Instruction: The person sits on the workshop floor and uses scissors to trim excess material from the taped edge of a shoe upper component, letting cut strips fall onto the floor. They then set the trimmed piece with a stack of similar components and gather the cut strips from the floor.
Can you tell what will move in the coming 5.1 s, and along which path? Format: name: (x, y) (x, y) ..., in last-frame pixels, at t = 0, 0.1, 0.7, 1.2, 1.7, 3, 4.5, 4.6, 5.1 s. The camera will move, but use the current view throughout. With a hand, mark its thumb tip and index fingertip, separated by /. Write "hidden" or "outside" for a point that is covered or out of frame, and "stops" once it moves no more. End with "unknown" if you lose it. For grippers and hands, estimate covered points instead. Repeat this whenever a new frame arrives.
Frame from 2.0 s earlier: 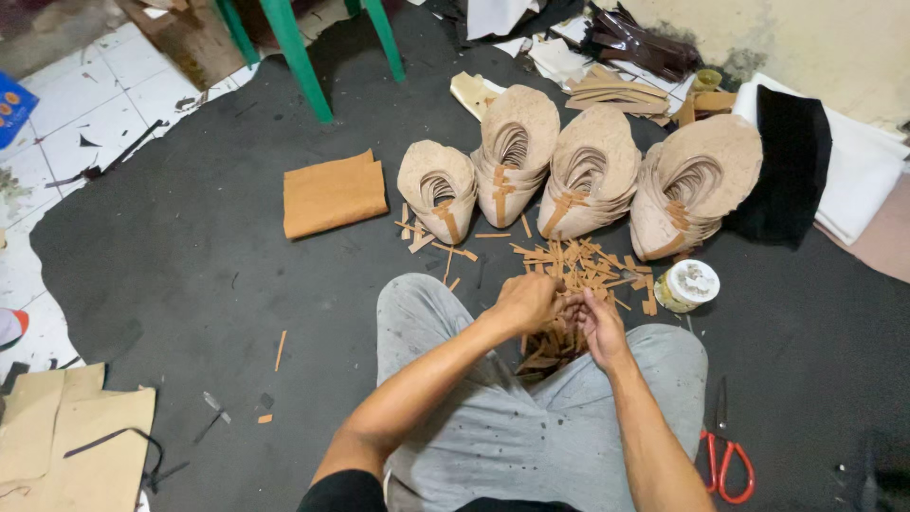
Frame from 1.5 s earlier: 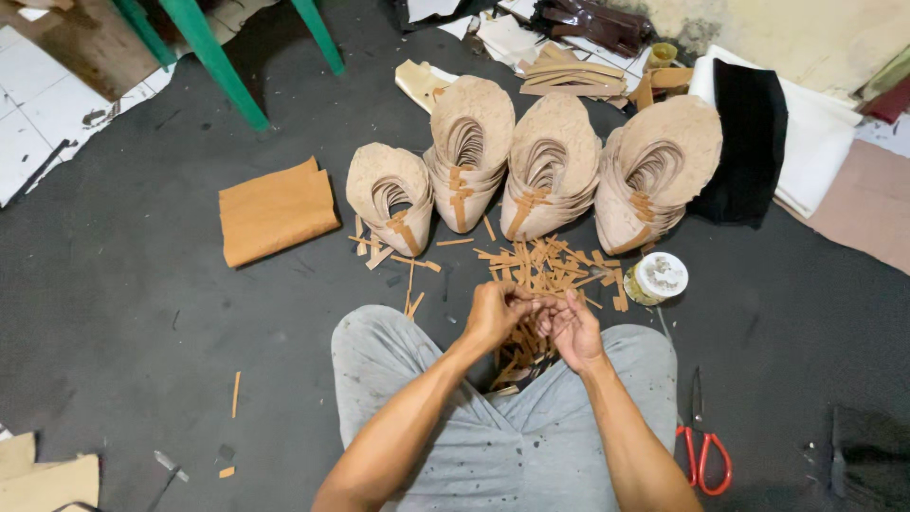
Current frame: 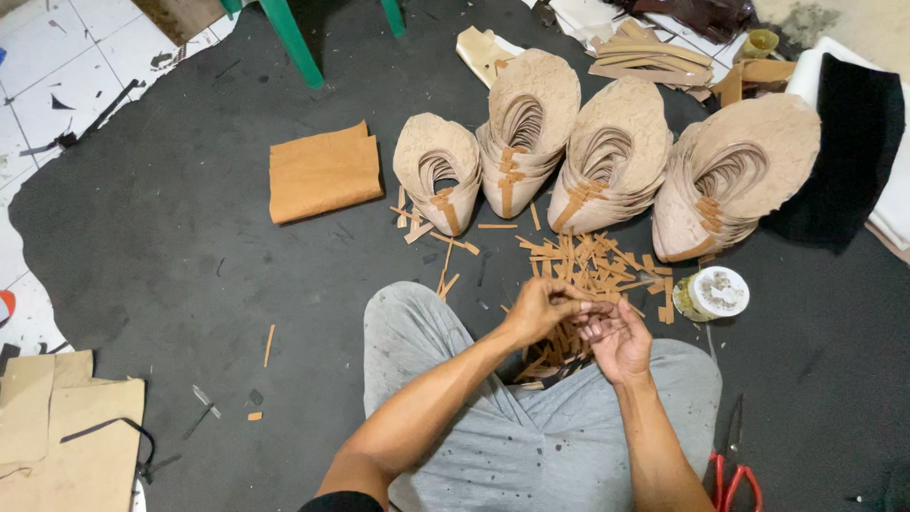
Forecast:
pile of orange cut strips: (580, 277) (580, 277) (578, 309) (570, 333) (565, 313) (548, 303) (544, 320) stops
small stack of beige shoe uppers: (437, 171) (437, 171) (437, 171) (437, 171) (437, 171) (437, 171) (442, 169) (442, 167) (438, 152)
left hand: (586, 303)/(587, 299) (586, 304)/(586, 303) (539, 267)/(530, 270) (549, 333)/(553, 284) (578, 337)/(569, 272) (549, 311)/(535, 271) (405, 181)/(393, 148) (420, 212)/(394, 185) (441, 234)/(426, 212)
right hand: (626, 302)/(595, 309) (625, 302)/(594, 310) (592, 260)/(606, 251) (549, 324)/(546, 298) (559, 321)/(546, 293) (541, 291)/(531, 275) (567, 275)/(569, 263) (578, 251)/(580, 239) (455, 210)/(447, 181)

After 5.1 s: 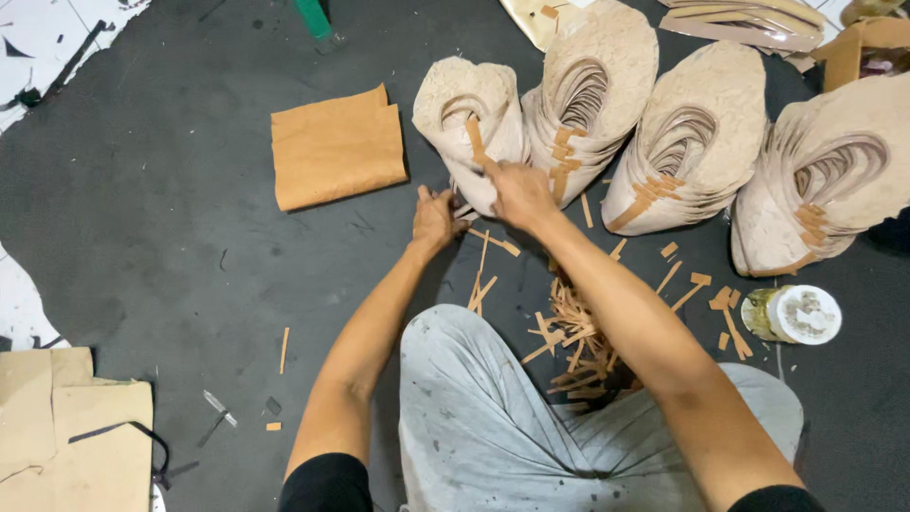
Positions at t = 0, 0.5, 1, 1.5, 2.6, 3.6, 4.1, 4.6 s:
bunch of wide beige strips: (462, 213) (464, 217) (587, 226) (577, 265) (625, 323) (604, 285) (656, 267) outside
left hand: (471, 224)/(455, 198) (466, 242)/(455, 241) (553, 251)/(546, 238) (582, 256)/(566, 234) (596, 284)/(600, 283) (595, 276)/(611, 280) (605, 276)/(599, 250) (608, 280)/(607, 260)
right hand: (493, 203)/(485, 169) (494, 188)/(500, 167) (570, 239)/(568, 223) (685, 328)/(691, 317) (631, 321)/(632, 306) (628, 334)/(656, 311) (657, 275)/(648, 268) (890, 84)/(858, 83)

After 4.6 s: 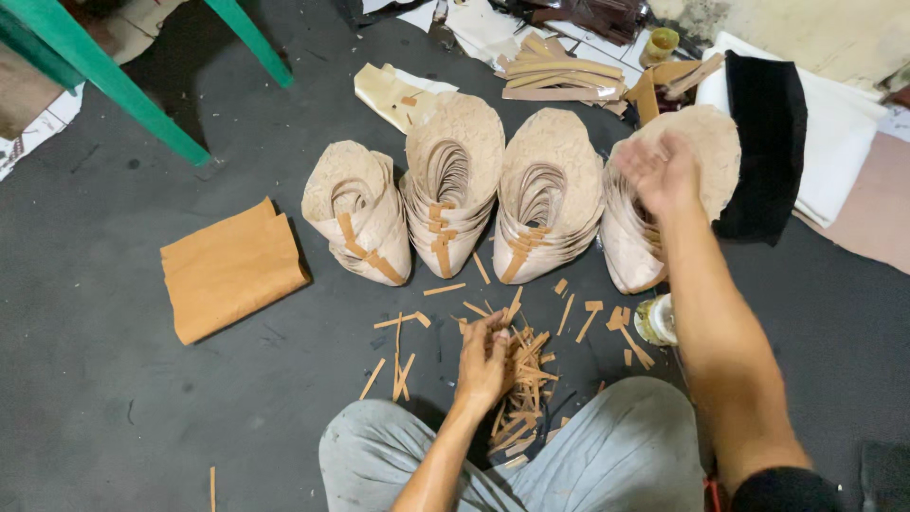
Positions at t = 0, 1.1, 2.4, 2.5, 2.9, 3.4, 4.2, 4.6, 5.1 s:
bunch of wide beige strips: (519, 447) (519, 447) (550, 414) (554, 405) (542, 377) (553, 408) (507, 351) (526, 366) (531, 374)
left hand: (503, 334)/(500, 314) (319, 448)/(317, 422) (472, 479)/(469, 452) (517, 403)/(512, 382) (500, 347)/(506, 348) (545, 377)/(543, 358) (473, 337)/(470, 331) (501, 345)/(497, 337) (501, 346)/(506, 338)
right hand: (661, 128)/(643, 128) (574, 327)/(567, 324) (544, 409)/(550, 400) (548, 395)/(556, 386) (576, 357)/(565, 356) (555, 370)/(540, 376) (536, 388)/(528, 379) (570, 376)/(567, 351) (563, 384)/(562, 372)

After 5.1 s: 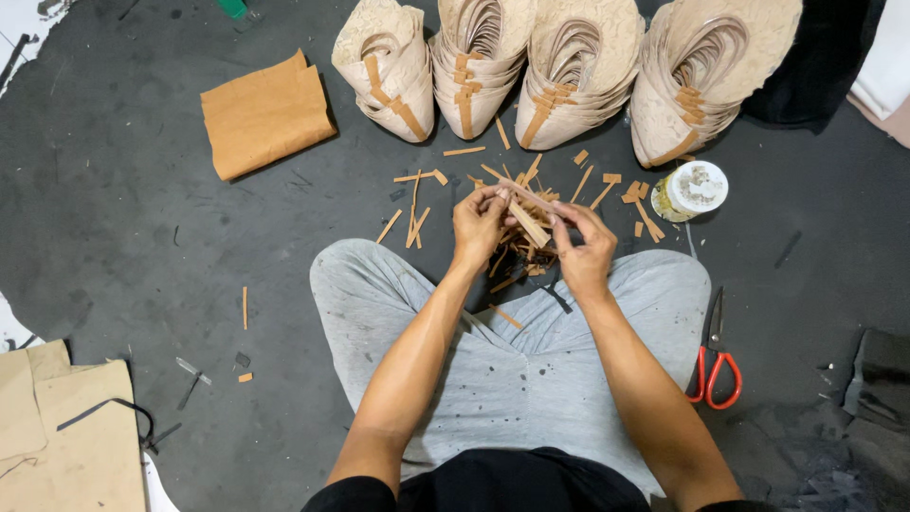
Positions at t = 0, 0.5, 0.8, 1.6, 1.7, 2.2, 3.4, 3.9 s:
bunch of wide beige strips: (528, 212) (514, 204) (532, 236) (515, 219) (517, 223) (520, 213) (546, 199) (525, 213)
left hand: (503, 190)/(509, 187) (486, 182)/(498, 182) (518, 202)/(520, 190) (495, 193)/(495, 180) (498, 195)/(498, 183) (516, 204)/(512, 192) (508, 207)/(510, 198) (525, 220)/(524, 214)
right hand: (556, 219)/(555, 205) (534, 234)/(531, 220) (538, 227)/(549, 206) (561, 215)/(566, 210) (556, 214)/(559, 209) (536, 229)/(524, 227) (548, 223)/(548, 221) (535, 234)/(532, 232)

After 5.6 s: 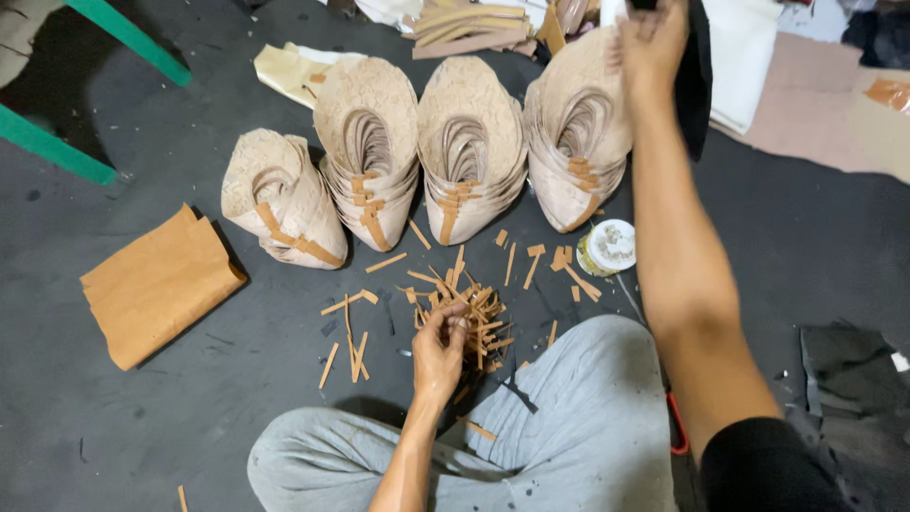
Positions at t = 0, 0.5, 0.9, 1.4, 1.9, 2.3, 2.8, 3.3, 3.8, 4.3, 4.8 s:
pile of orange cut strips: (469, 316) (469, 316) (469, 316) (456, 311) (466, 320) (473, 314) (420, 298) (411, 302) (410, 303) (426, 292) (417, 298)
left hand: (462, 321)/(462, 307) (459, 312)/(459, 299) (454, 305)/(454, 289) (431, 303)/(415, 283) (483, 350)/(478, 286) (463, 325)/(463, 290) (432, 321)/(403, 286) (467, 319)/(399, 271) (457, 299)/(435, 257) (426, 299)/(409, 270) (398, 285)/(385, 270)

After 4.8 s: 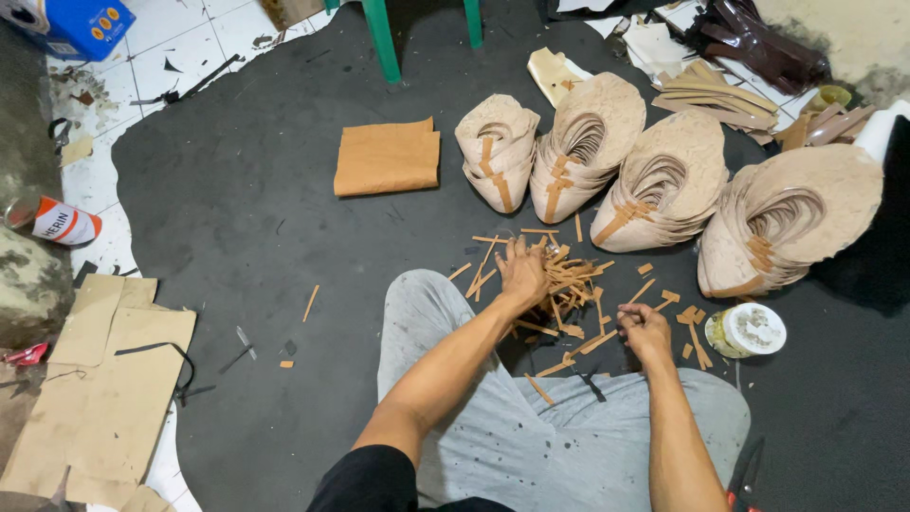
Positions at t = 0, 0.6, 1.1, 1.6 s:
left hand: (546, 262)/(542, 246) (508, 242)/(495, 202) (416, 303)/(391, 275) (354, 391)/(339, 376)
right hand: (616, 308)/(615, 302) (617, 309)/(617, 302) (663, 310)/(667, 298) (689, 344)/(716, 340)

